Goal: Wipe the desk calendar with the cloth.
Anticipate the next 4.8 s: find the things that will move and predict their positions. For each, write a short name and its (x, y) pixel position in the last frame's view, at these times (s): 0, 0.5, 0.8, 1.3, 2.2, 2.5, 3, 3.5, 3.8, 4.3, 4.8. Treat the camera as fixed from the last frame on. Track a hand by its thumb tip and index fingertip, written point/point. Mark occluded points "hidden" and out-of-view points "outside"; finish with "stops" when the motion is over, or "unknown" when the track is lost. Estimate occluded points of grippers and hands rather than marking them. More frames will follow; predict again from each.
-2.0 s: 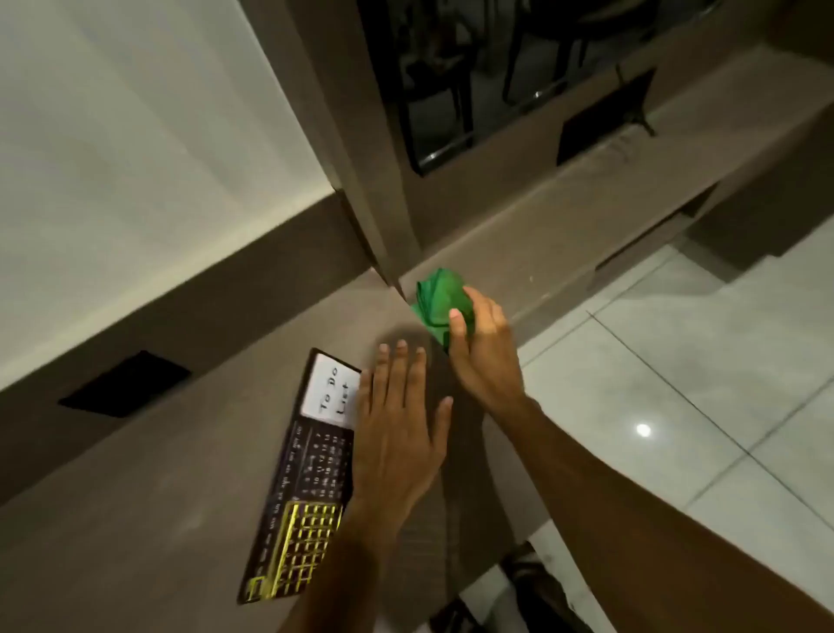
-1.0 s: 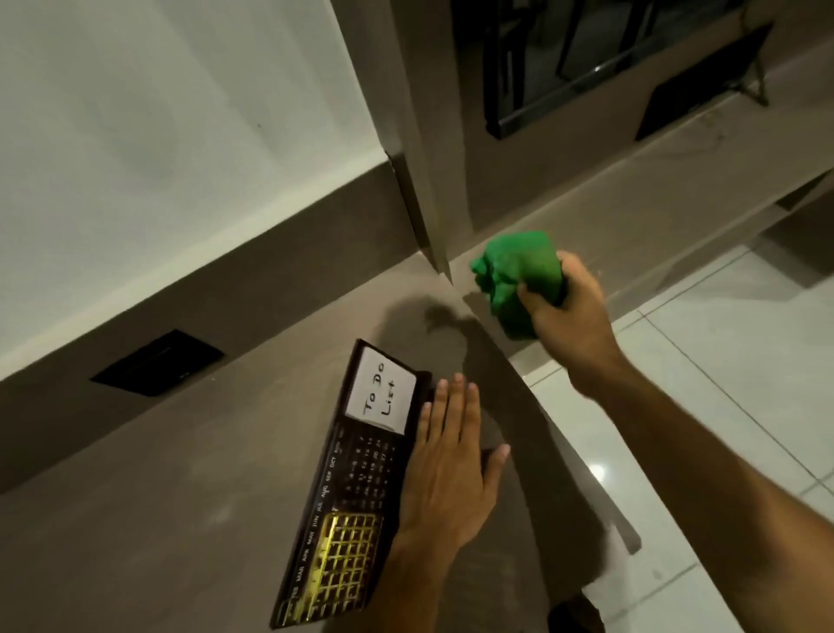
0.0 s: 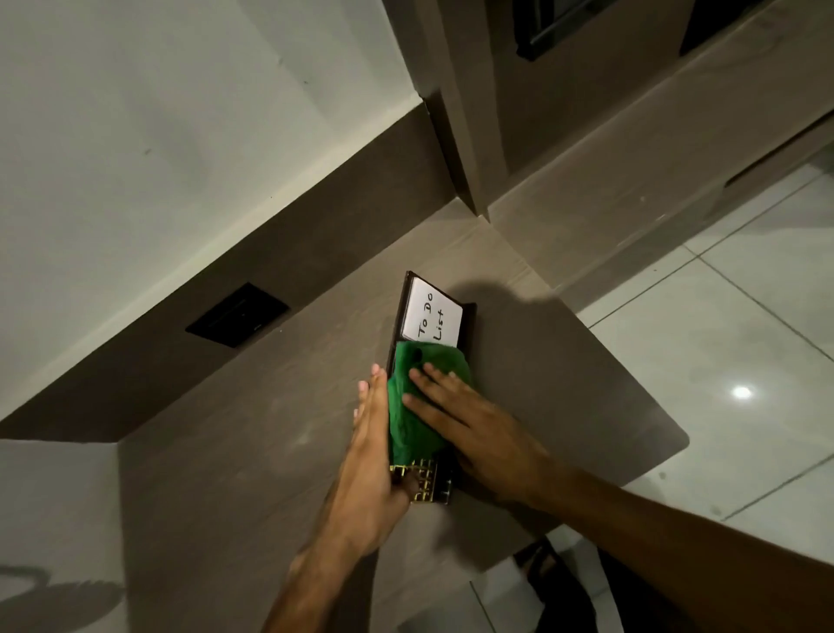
green cloth: (425, 399) (422, 378) (421, 401) (424, 388) (435, 382) (421, 414) (422, 342) (427, 303) (416, 352) (417, 407) (404, 444)
left hand: (414, 476)/(377, 371) (421, 477)/(378, 369) (426, 479)/(380, 369) (426, 476)/(379, 365) (422, 474)/(378, 365) (436, 477)/(379, 363) (422, 473)/(377, 363) (422, 471)/(377, 361) (421, 471)/(378, 362) (424, 462)/(384, 368) (414, 490)/(382, 395)
right hand: (451, 430)/(408, 387) (450, 399)/(412, 361) (450, 422)/(407, 388) (450, 414)/(411, 373) (461, 412)/(420, 367) (438, 446)/(398, 406) (456, 366)/(412, 332) (459, 332)/(411, 293) (443, 388)/(392, 353) (435, 442)/(395, 392) (421, 496)/(379, 434)

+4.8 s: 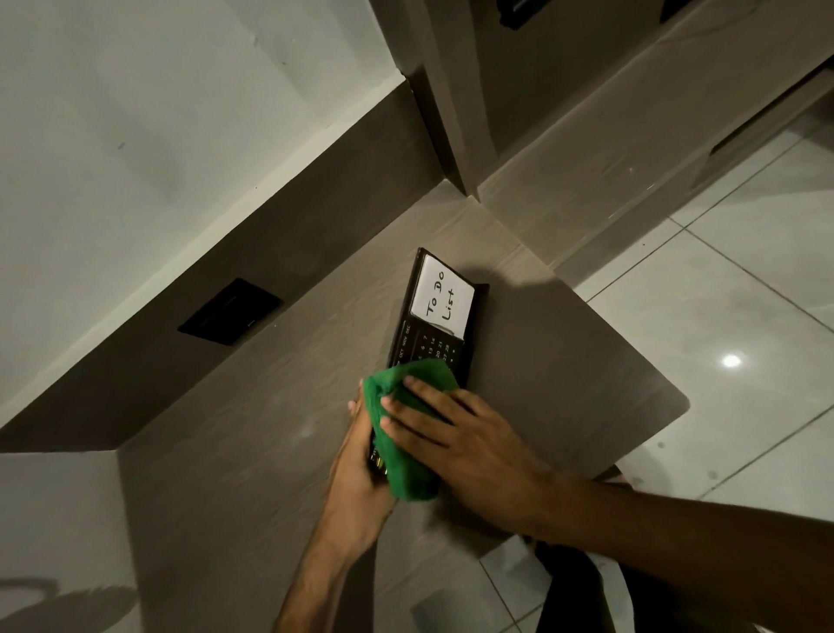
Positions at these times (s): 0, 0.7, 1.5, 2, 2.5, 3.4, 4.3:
green cloth: (410, 427) (411, 434) (448, 388) (460, 386) (455, 413) (485, 300) (492, 286)
left hand: (423, 470)/(385, 379) (412, 469)/(380, 378) (407, 471)/(380, 370) (424, 457)/(372, 357) (415, 456)/(383, 349) (411, 448)/(383, 347) (412, 450)/(384, 348)
right hand: (431, 476)/(385, 419) (447, 478)/(389, 446) (468, 429)/(424, 378) (484, 417)/(440, 374) (473, 459)/(438, 418) (486, 347)/(475, 288) (492, 334)/(489, 265)

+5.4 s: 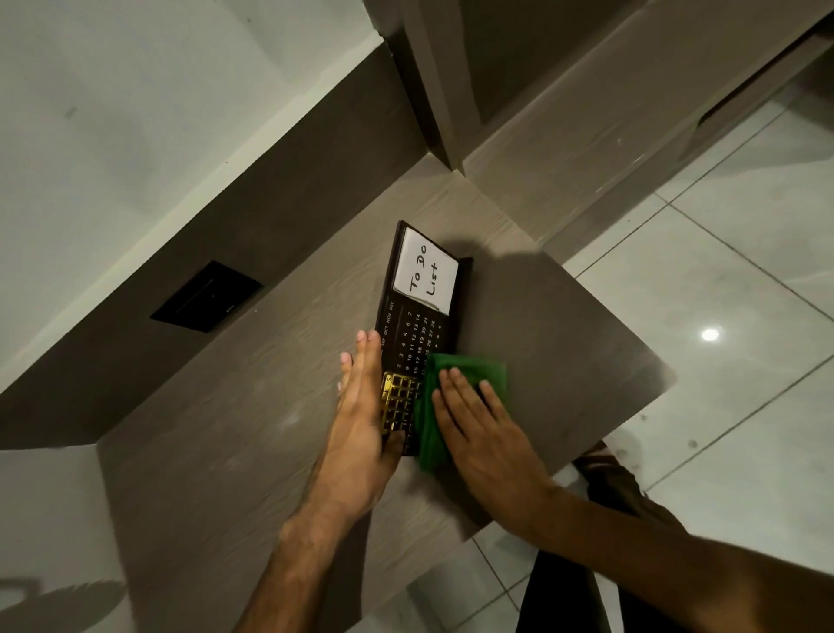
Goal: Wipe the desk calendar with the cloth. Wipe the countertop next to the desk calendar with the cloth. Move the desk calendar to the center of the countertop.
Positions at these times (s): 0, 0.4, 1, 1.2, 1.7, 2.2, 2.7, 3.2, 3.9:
green cloth: (459, 403) (478, 276) (459, 470) (495, 437) (548, 199) (523, 197) (520, 189) stops
dark desk calendar with To Do List note: (418, 342) (417, 343) (418, 343) (419, 343) (411, 348) (411, 348) (411, 348) (401, 341) (346, 382)
left hand: (406, 439)/(370, 330) (408, 438)/(368, 331) (400, 436)/(366, 331) (405, 432)/(369, 329) (585, 327)/(526, 253) (584, 345)/(532, 288) (587, 342)/(532, 286) (482, 376)/(400, 285) (342, 447)/(231, 421)
right hand: (457, 469)/(443, 393) (465, 331)/(466, 260) (472, 506)/(436, 453) (523, 474)/(471, 413) (582, 224)/(561, 177) (534, 223)/(512, 181) (555, 207)/(538, 163) (459, 330)/(437, 227) (411, 377)/(414, 308)

